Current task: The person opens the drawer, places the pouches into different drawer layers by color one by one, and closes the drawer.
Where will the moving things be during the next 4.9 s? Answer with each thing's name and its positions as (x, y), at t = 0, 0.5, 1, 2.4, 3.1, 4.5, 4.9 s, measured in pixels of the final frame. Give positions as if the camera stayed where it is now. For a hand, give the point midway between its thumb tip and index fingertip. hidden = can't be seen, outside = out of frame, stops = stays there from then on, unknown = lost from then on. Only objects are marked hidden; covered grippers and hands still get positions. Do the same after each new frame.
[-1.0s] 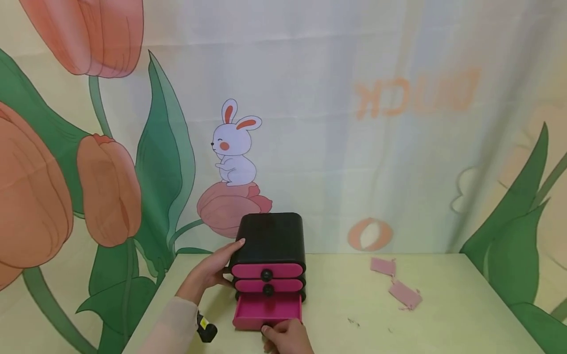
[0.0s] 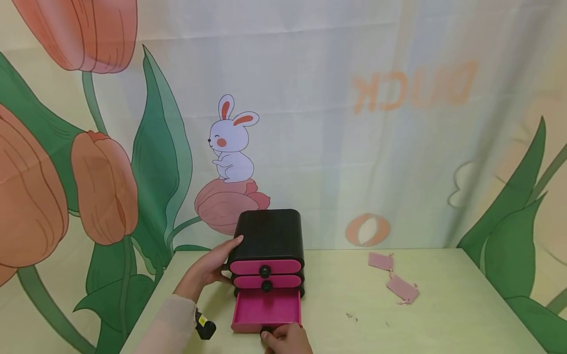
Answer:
pink drawstring pouch: (403, 289) (403, 289) (403, 289) (401, 288) (386, 292) (276, 299) (264, 308)
right hand: (267, 327) (268, 333) (322, 312) (400, 287) (384, 286) (285, 280) (274, 290)

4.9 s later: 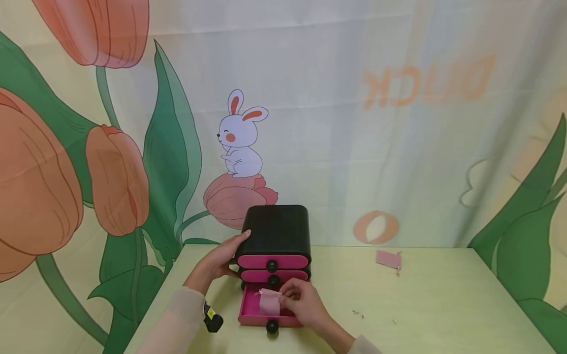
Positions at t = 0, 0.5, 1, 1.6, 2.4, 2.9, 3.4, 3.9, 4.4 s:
pink drawstring pouch: (388, 259) (388, 259) (388, 259) (386, 258) (388, 258) (387, 263) (387, 268) (336, 280) (294, 299)
right hand: (280, 286) (276, 288) (308, 278) (385, 257) (391, 259) (392, 260) (391, 261) (344, 270) (304, 280)

